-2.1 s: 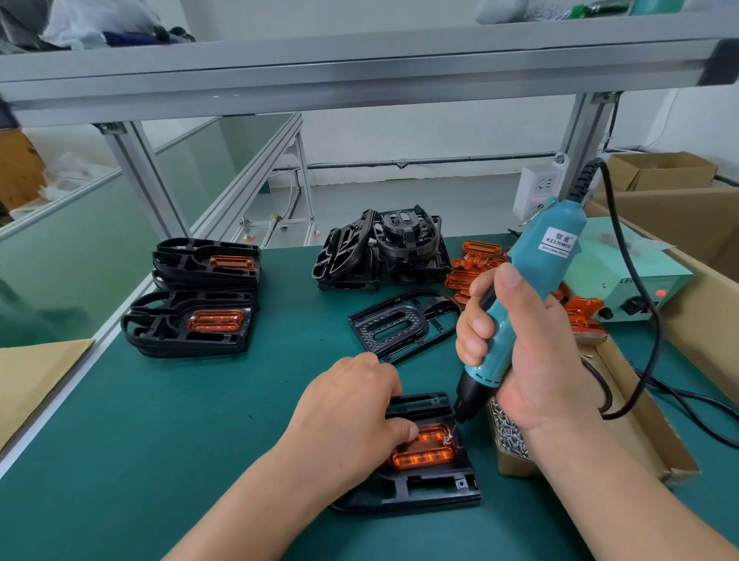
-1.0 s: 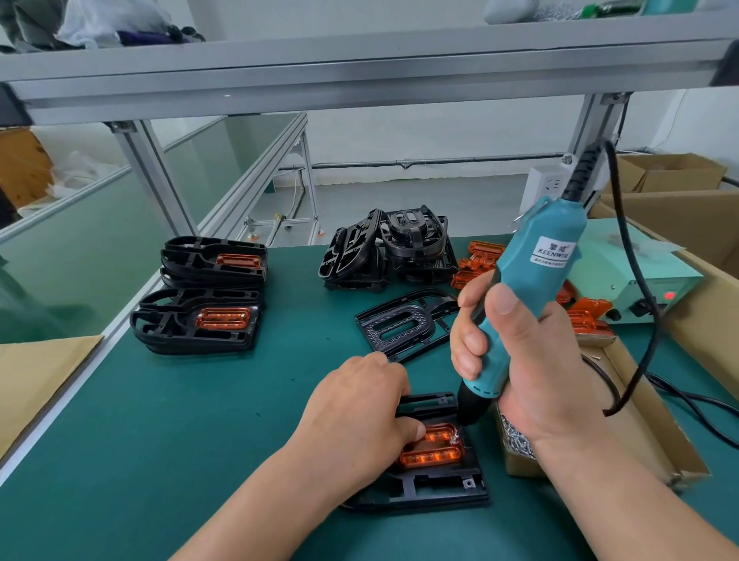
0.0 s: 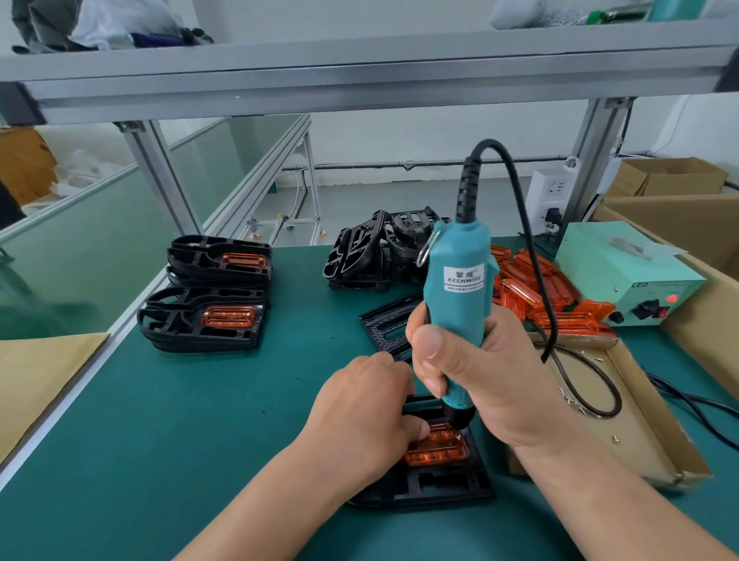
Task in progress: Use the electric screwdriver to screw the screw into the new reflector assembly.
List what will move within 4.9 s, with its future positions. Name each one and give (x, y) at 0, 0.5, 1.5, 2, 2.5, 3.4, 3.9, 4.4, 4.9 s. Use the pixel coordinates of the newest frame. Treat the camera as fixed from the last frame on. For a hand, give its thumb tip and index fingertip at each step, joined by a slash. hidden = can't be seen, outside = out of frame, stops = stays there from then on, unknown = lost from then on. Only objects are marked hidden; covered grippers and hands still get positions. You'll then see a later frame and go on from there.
teal electric screwdriver: (458, 312) (476, 311) (509, 316) (552, 304) (558, 309) (575, 312) (567, 315) stops
left hand: (429, 418)/(410, 391) (430, 419)/(411, 390) (430, 416)/(409, 387) (430, 406)/(416, 380) (384, 362)/(413, 352) (436, 403)/(454, 380) (442, 410)/(456, 385) (431, 405)/(452, 387) (433, 407)/(456, 388)
right hand: (417, 329)/(420, 348) (423, 327)/(441, 353) (453, 324)/(442, 332) (551, 259)/(525, 282) (556, 262)/(527, 283) (596, 257)/(553, 277) (577, 259)/(540, 280) stops

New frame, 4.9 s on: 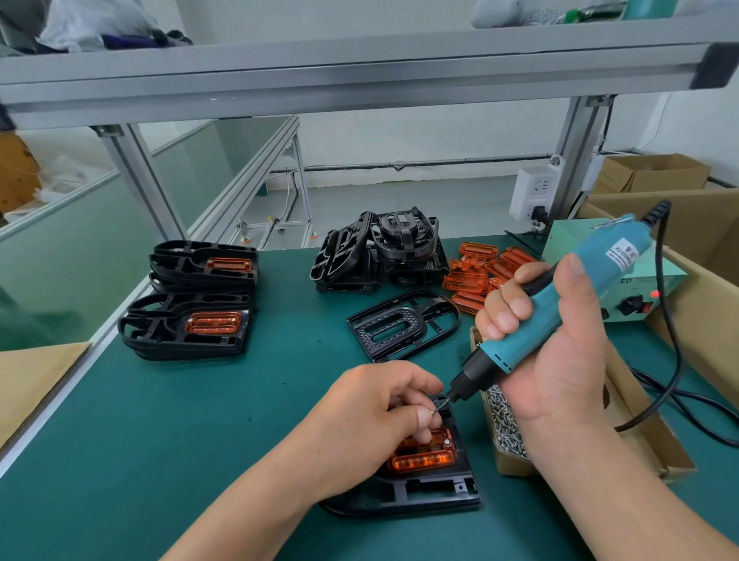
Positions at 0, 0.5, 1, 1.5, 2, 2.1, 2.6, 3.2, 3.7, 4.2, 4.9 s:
teal electric screwdriver: (548, 310) (547, 309) (541, 302) (534, 305) (509, 316) (497, 320) (470, 327) (383, 314) (363, 318) (366, 313) (354, 326)
small silver screw: (435, 412) (434, 413) (431, 403) (434, 409) (411, 433) (404, 439) (384, 450) (371, 456) stops
left hand: (419, 409)/(442, 390) (418, 410)/(440, 391) (418, 406)/(434, 385) (426, 411)/(438, 381) (371, 396)/(369, 395) (375, 407)/(372, 401) (380, 418)/(376, 409) (375, 422)/(358, 425) (370, 420)/(347, 410) (372, 420)/(346, 412) (362, 412)/(348, 416)
right hand: (555, 259)/(519, 280) (550, 261)/(518, 281) (555, 256)/(508, 275) (549, 258)/(504, 279) (515, 271)/(478, 291) (500, 280)/(465, 299) (459, 297)/(432, 311) (338, 320)/(344, 333) (308, 337)/(329, 351) (311, 322)/(340, 343) (300, 348)/(331, 371)

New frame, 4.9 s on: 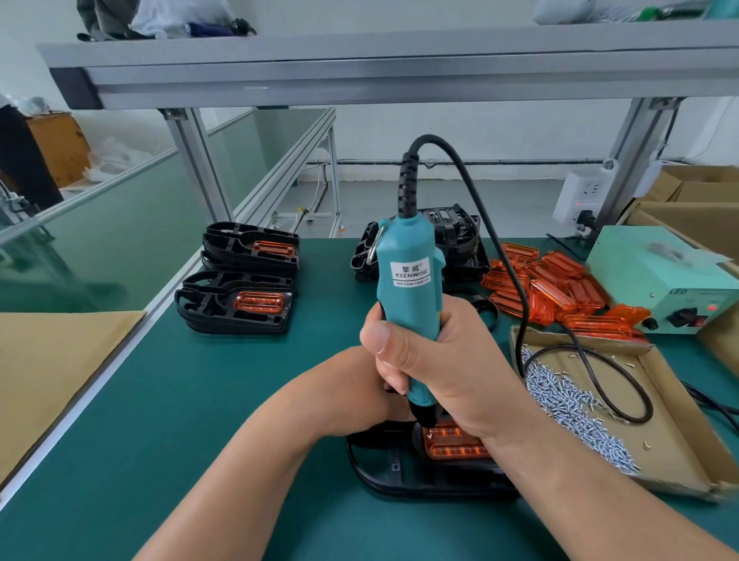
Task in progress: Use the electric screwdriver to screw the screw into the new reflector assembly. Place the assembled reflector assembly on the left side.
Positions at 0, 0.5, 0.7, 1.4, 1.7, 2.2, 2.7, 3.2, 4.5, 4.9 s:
teal electric screwdriver: (413, 310) (437, 309) (436, 309) (599, 298) (602, 298) (598, 301) (594, 299) (598, 298) stops
black base with orange reflector: (431, 448) (432, 447) (431, 448) (432, 448) (431, 448) (329, 340) (242, 290) (242, 291) (236, 282) (236, 282)
left hand: (403, 398)/(392, 399) (411, 406)/(404, 401) (410, 408)/(397, 400) (444, 432)/(432, 364) (453, 480)/(444, 386) (350, 371)/(352, 313) (241, 310)/(259, 261) (227, 304)/(259, 290) (468, 356)/(423, 306) (439, 327)/(419, 330)
right hand: (363, 326)/(387, 352) (384, 326)/(403, 347) (390, 317)/(393, 336) (615, 241)/(578, 267) (621, 244)/(587, 267) (618, 244)/(583, 267) (607, 247)/(574, 270) (608, 247)/(576, 268) stops

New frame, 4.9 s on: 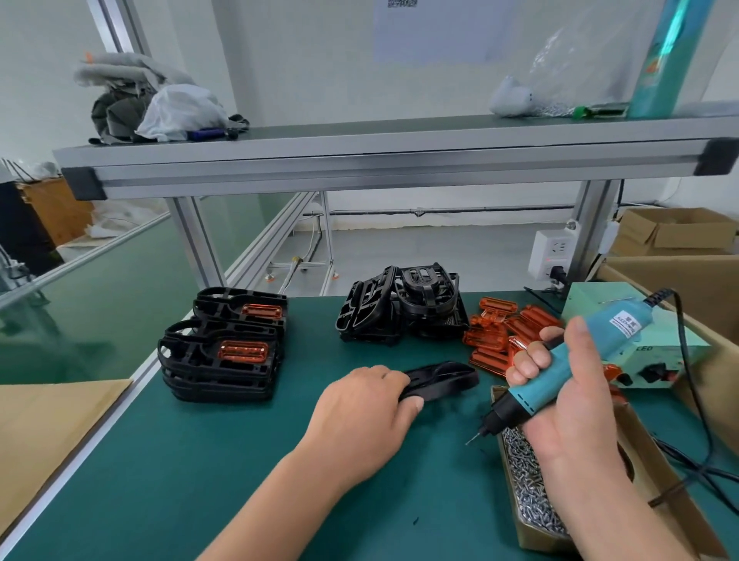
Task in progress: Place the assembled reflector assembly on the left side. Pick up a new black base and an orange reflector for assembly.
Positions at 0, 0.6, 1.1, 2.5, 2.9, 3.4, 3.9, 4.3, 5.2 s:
teal electric screwdriver: (566, 368) (560, 367) (559, 369) (557, 367) (557, 368) (565, 370) (616, 368) (610, 370) (592, 368)
black plastic base: (425, 383) (390, 399) (423, 453) (418, 464) (409, 468) (408, 476) stops
orange reflector: hidden hidden hidden hidden hidden (501, 358) (501, 360) (498, 369) (416, 421)
left hand: (418, 394)/(400, 395) (360, 377)/(357, 396) (381, 442)/(366, 400) (427, 520)/(421, 391) (423, 519)/(418, 397) (422, 385)/(414, 362) (485, 363)/(499, 340) (484, 376)/(485, 361) (392, 407)/(420, 403)
right hand: (570, 318)/(544, 336) (565, 317)/(541, 337) (562, 318)/(538, 338) (558, 321)/(535, 339) (557, 321)/(534, 340) (569, 320)/(546, 340) (626, 323)/(601, 339) (619, 324)/(594, 340) (596, 321)/(577, 341)

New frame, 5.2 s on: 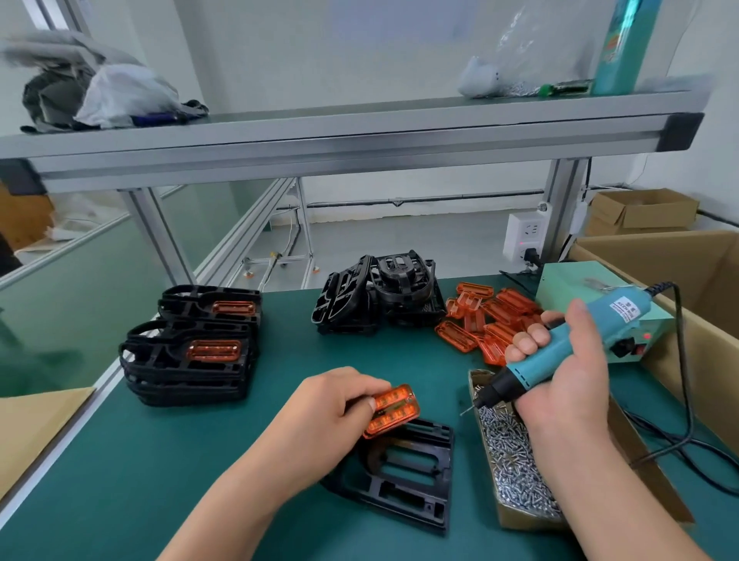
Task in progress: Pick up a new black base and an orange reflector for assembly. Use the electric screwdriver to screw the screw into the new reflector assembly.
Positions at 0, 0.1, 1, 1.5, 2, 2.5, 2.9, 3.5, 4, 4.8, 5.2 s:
teal electric screwdriver: (563, 347) (563, 347) (560, 347) (561, 346) (576, 342) (613, 340) (604, 340) (602, 341) (600, 341) (538, 350) (542, 347)
black plastic base: (388, 468) (388, 468) (388, 468) (386, 469) (390, 483) (390, 498) stops
orange reflector: (390, 411) (389, 411) (414, 465) (415, 468) (420, 477) (416, 486) stops
left hand: (368, 398)/(396, 392) (368, 400)/(394, 394) (406, 427)/(419, 423) (410, 456)/(423, 448) (417, 475)/(401, 458) (538, 489)/(523, 485) (514, 468)/(514, 470) (509, 468)/(530, 461) (485, 401)/(491, 392) (395, 409)/(395, 411) (409, 425)/(411, 426)
right hand: (567, 300)/(548, 321) (567, 300)/(548, 322) (562, 299)/(544, 320) (562, 299)/(542, 320) (581, 297)/(560, 316) (625, 295)/(599, 315) (615, 297)/(593, 319) (609, 298)/(587, 318) (608, 297)/(584, 317) (537, 303)/(515, 324) (549, 299)/(521, 318)

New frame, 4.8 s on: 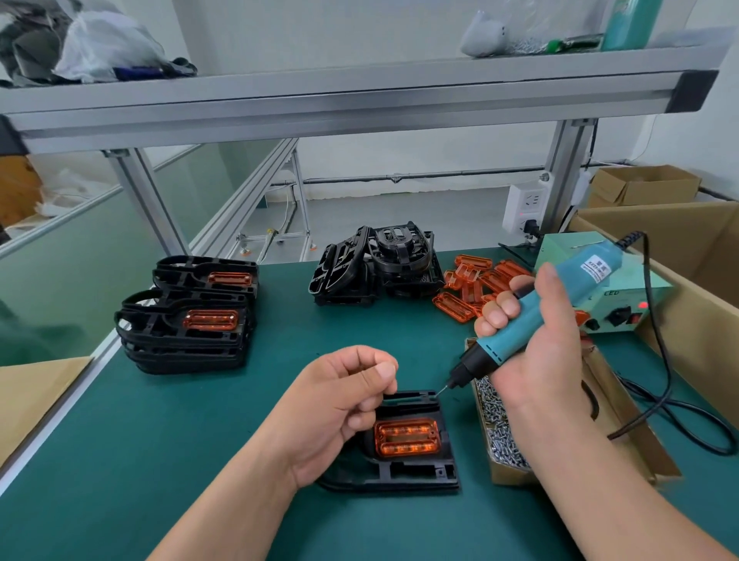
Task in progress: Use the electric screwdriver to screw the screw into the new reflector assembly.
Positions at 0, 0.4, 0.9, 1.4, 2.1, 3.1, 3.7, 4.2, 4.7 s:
teal electric screwdriver: (536, 315) (541, 310) (550, 307) (551, 309) (541, 307) (526, 308) (498, 308) (457, 310) (429, 312)
small silver screw: hidden hidden (425, 394) (425, 394) (421, 390) (428, 409) (430, 428) (428, 434) (425, 435)
left hand: (393, 372)/(393, 374) (406, 387)/(408, 388) (422, 406)/(420, 395) (421, 407)/(419, 396) (428, 403)/(418, 394) (387, 383)/(391, 377) (400, 405)/(397, 376) (398, 405)/(389, 388) (399, 406)/(392, 384)
right hand: (537, 268)/(514, 289) (550, 262)/(520, 282) (565, 259)/(526, 278) (563, 260)/(527, 279) (558, 257)/(517, 277) (531, 260)/(501, 284) (477, 279)/(459, 298) (422, 301)/(413, 315) (391, 306)/(391, 320)

